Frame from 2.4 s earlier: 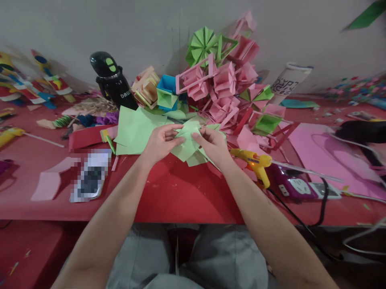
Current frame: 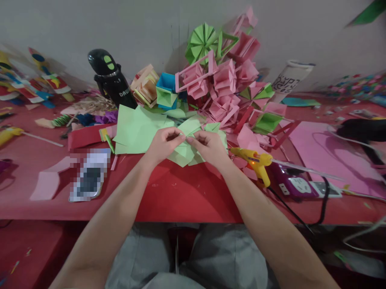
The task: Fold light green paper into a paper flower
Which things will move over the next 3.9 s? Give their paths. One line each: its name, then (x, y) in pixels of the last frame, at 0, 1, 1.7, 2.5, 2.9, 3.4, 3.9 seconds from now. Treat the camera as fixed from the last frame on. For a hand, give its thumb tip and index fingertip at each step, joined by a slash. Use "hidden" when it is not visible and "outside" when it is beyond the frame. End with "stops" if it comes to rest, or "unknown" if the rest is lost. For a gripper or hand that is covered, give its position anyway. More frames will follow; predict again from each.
folded light green paper: (186, 142) (184, 139) (183, 133) (183, 139) (184, 144) stops
left hand: (187, 136)/(184, 142) (183, 135)/(174, 141) (177, 129)/(173, 133) (186, 142)/(186, 130) (187, 142)/(184, 141) (187, 137)/(184, 139) (188, 139)/(183, 134)
right hand: (184, 138)/(197, 147) (190, 133)/(192, 141) (206, 119)/(204, 143) (189, 141)/(200, 147) (188, 137)/(190, 138) (184, 146)/(189, 138) (184, 146)/(198, 146)

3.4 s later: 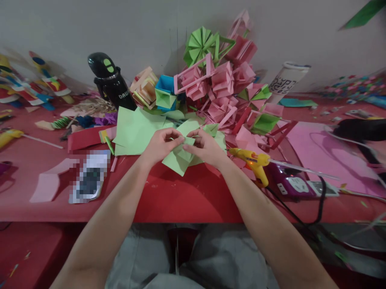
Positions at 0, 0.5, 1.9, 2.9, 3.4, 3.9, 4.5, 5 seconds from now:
folded light green paper: (182, 149) (183, 147) (183, 144) (188, 137) (187, 136) stops
left hand: (186, 138)/(183, 140) (187, 140)/(182, 136) (180, 133)/(176, 137) (180, 145)/(180, 136) (178, 143)/(174, 133) (178, 139)/(174, 129) (180, 133)/(179, 133) (178, 133)/(176, 135)
right hand: (183, 147)/(188, 139) (183, 147)/(196, 147) (183, 145)/(198, 149) (196, 134)/(199, 129) (193, 133)/(198, 138) (188, 144)/(180, 135) (189, 144)/(177, 135) (187, 141)/(190, 142)

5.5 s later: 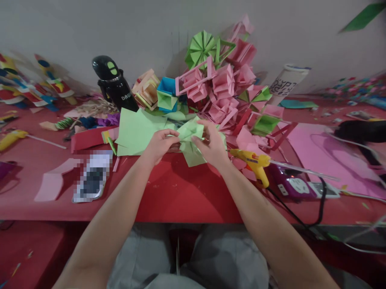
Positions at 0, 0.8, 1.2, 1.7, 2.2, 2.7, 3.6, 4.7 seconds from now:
folded light green paper: (190, 133) (192, 134) (199, 140) (189, 137) (187, 137) (193, 136) (193, 140) (192, 141)
left hand: (182, 139)/(179, 136) (182, 142)/(185, 134) (189, 148)/(195, 140) (179, 142)/(182, 136) (176, 143)/(179, 140) (186, 145)/(187, 144) stops
right hand: (192, 137)/(196, 125) (197, 135)/(197, 131) (204, 141)/(200, 138) (194, 137)/(196, 129) (188, 148)/(186, 131) (192, 137)/(200, 124) (190, 143)/(188, 143) (189, 143)/(188, 145)

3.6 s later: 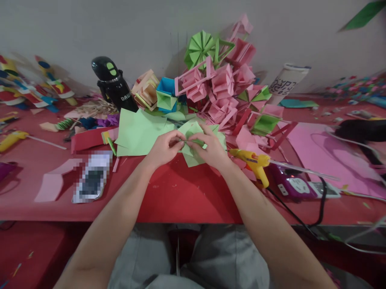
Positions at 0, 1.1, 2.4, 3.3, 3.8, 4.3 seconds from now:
folded light green paper: (192, 140) (191, 141) (191, 140) (188, 133) stops
left hand: (185, 143)/(186, 143) (184, 145)/(185, 142) (187, 143)/(186, 138) (178, 137)/(181, 129) (182, 137)/(180, 134) (183, 139)/(181, 134)
right hand: (189, 143)/(187, 143) (188, 143)/(188, 145) (188, 142)/(190, 143) (192, 139)/(198, 123) (194, 131)/(195, 129) (195, 130)/(199, 129)

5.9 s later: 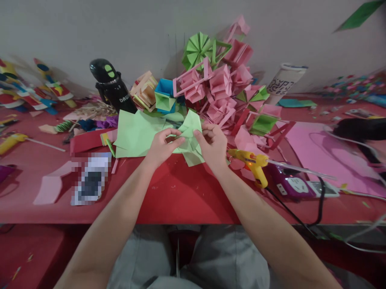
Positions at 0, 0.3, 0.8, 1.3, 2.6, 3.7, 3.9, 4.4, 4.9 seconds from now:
left hand: (186, 138)/(181, 137) (184, 136)/(179, 140) (182, 135)/(176, 132) (183, 136)/(180, 132) (181, 139)/(179, 136) (183, 140)/(176, 129) (184, 140)/(180, 133) (183, 137)/(180, 131) (173, 132)/(167, 126)
right hand: (195, 130)/(200, 128) (194, 131)/(199, 130) (197, 129)/(202, 129) (184, 139)/(184, 137) (196, 130)/(194, 142) (190, 138)/(190, 137) (191, 137)/(190, 139) (187, 140)/(186, 141) (192, 131)/(196, 130)

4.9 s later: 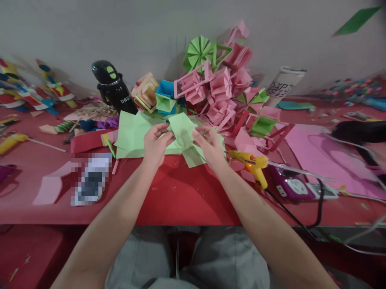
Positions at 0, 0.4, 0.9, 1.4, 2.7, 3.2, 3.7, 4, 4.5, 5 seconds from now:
folded light green paper: (183, 131) (187, 137) (189, 138) (189, 144) (184, 141) (183, 137) (187, 139) stops
left hand: (173, 133)/(168, 127) (180, 146)/(181, 132) (184, 141)/(184, 138) (187, 143)/(187, 145) (176, 135)/(178, 133) (175, 129)/(173, 131) (181, 140)/(183, 137) (186, 141)/(183, 141) (186, 141)/(177, 142) (186, 141)/(182, 146)
right hand: (192, 133)/(196, 131) (194, 133)/(194, 132) (189, 139)/(189, 134) (188, 141)/(187, 143) (185, 143)/(182, 132) (193, 133)/(189, 131) (191, 137)/(193, 138) (188, 140)/(190, 136) (189, 138)/(193, 138) (190, 137)/(190, 143)

